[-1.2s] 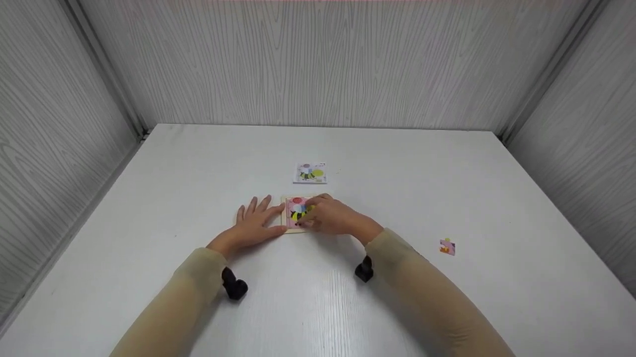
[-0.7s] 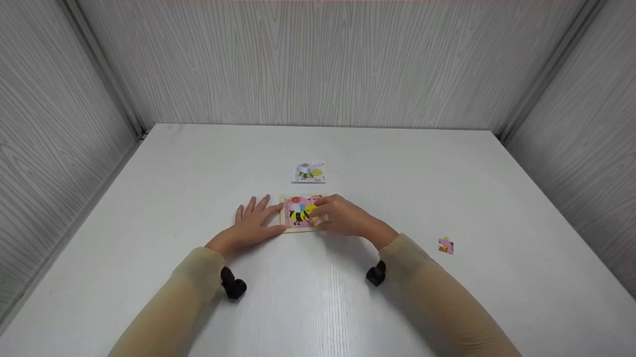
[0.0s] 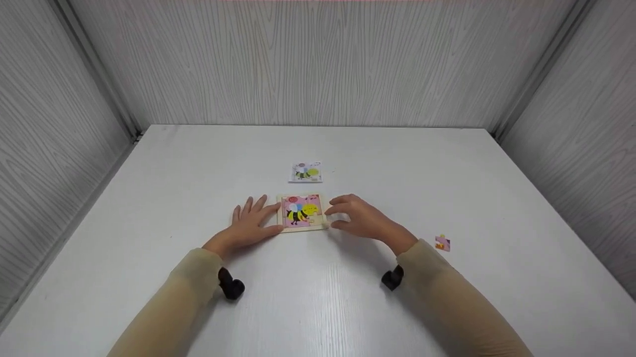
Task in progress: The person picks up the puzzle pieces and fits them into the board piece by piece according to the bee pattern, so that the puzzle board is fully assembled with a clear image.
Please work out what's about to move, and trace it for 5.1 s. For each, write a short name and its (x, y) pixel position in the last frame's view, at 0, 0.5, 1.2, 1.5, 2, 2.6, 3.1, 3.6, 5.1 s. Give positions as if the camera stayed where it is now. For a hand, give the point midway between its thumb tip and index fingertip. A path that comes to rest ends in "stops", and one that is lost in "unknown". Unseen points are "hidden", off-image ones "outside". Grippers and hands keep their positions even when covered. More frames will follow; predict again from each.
small pink and orange puzzle piece: (442, 243) (442, 243) (442, 243) (442, 243) (442, 243) (442, 242) (431, 237) (408, 230) (361, 221)
right hand: (325, 217) (355, 218) (402, 220) (415, 223) (435, 231) (443, 241) (431, 236) (409, 229) (361, 219)

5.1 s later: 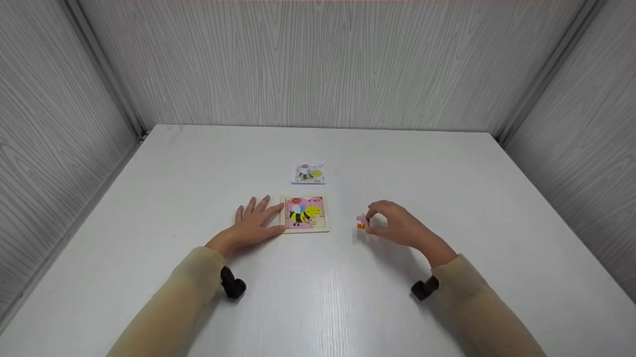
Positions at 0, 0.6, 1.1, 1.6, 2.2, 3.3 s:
small pink and orange puzzle piece: (363, 223) (343, 220) (330, 220) (320, 218) (317, 223) (318, 223)
right hand: (363, 222) (344, 218) (329, 216) (318, 214) (318, 217) (314, 218)

